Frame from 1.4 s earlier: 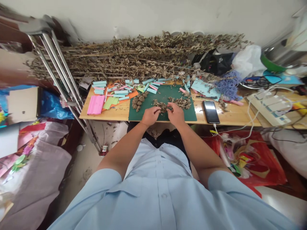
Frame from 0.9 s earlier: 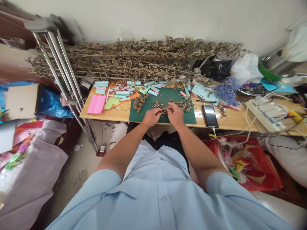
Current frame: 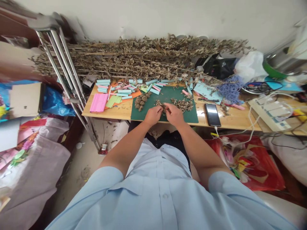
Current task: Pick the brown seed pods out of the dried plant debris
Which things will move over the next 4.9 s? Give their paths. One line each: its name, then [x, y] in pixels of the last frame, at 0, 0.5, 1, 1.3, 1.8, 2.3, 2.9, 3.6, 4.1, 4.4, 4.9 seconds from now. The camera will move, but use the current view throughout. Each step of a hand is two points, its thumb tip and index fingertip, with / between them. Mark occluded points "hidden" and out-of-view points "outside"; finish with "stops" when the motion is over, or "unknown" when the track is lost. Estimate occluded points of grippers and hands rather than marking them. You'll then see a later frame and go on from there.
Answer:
small dried plant sprig: [164, 109] [163, 109] [171, 112] [170, 121] hidden hidden hidden hidden hidden hidden hidden
small dried plant sprig: hidden hidden hidden hidden hidden hidden hidden hidden [175, 109] [168, 112] [165, 111]
right hand: [168, 111]/[164, 104] [166, 110]/[165, 104] [171, 116]/[171, 110] [171, 123]/[168, 119] [166, 114]/[161, 111] [176, 109]/[175, 109] [171, 105]/[168, 101] [171, 128]/[166, 128] [176, 114]/[174, 109] [170, 113]/[171, 108] [166, 110]/[167, 106]

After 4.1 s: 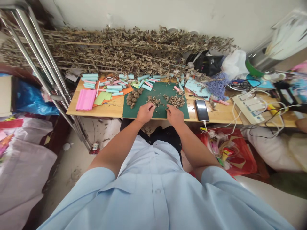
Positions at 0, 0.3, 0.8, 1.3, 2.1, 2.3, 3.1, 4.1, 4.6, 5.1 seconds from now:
small dried plant sprig: [167, 106] [160, 109] [157, 108] [157, 107] [155, 106] [156, 106] [155, 105] [166, 112] hidden hidden
right hand: [168, 111]/[166, 106] [162, 109]/[163, 105] [158, 107]/[159, 103] [157, 106]/[159, 102] [156, 106]/[157, 102] [157, 106]/[159, 101] [156, 107]/[157, 101] [165, 112]/[167, 107] [163, 130]/[160, 128] [172, 110]/[174, 106]

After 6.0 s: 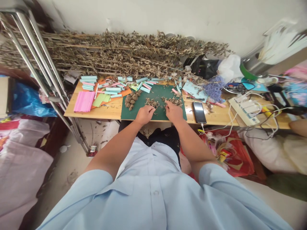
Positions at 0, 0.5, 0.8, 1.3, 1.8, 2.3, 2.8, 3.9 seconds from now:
small dried plant sprig: hidden [165, 102] [157, 106] [156, 107] [155, 107] [160, 109] hidden hidden
left hand: [155, 109]/[155, 112] [155, 109]/[156, 111] [154, 110]/[156, 105] [153, 109]/[154, 111] [153, 109]/[154, 111] [153, 109]/[155, 110] [151, 109]/[154, 108] [154, 111]/[155, 106]
right hand: [167, 108]/[165, 101] [166, 107]/[164, 100] [160, 109]/[158, 101] [159, 109]/[158, 102] [157, 109]/[156, 103] [161, 110]/[161, 105] [162, 125]/[159, 124] [165, 108]/[165, 107]

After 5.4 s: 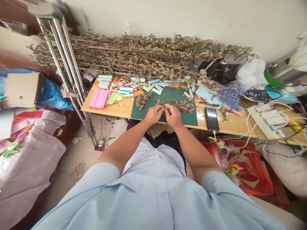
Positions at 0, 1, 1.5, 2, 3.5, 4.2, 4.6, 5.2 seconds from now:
small dried plant sprig: [164, 108] [165, 108] [164, 108] [164, 109] [166, 119] hidden hidden hidden
right hand: [166, 110]/[165, 105] [168, 109]/[168, 104] [165, 111]/[165, 106] [167, 110]/[167, 105] [167, 123]/[165, 118] [183, 110]/[184, 108] [183, 111]/[181, 110] [187, 99]/[187, 96]

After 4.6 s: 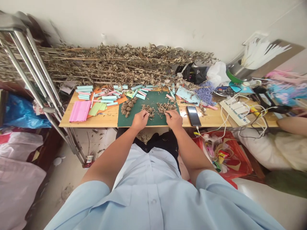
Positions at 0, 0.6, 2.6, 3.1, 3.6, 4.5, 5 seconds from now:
pink paper tube: [169, 97] [169, 97] [158, 115] [157, 112] [154, 114] [152, 114] [150, 115]
left hand: [148, 114]/[149, 117] [148, 114]/[149, 117] [154, 119]/[153, 120] [150, 117]/[151, 112] [150, 117]/[151, 111] [150, 117]/[150, 114] [151, 117]/[151, 115]
right hand: [167, 113]/[166, 112] [169, 101]/[170, 98] [158, 115]/[158, 107] [160, 113]/[160, 110] [156, 116]/[156, 115] [157, 113]/[154, 112] [154, 115]/[153, 112]

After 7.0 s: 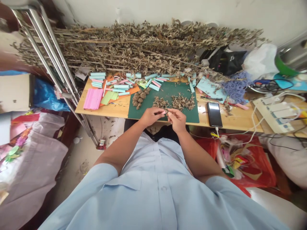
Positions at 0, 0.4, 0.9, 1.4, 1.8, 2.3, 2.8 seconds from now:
right hand: [169, 113]/[168, 110] [167, 115]/[167, 111] [164, 117]/[170, 105] [157, 118]/[167, 102] [156, 118]/[164, 103] [158, 117]/[162, 103] [158, 117]/[161, 104]

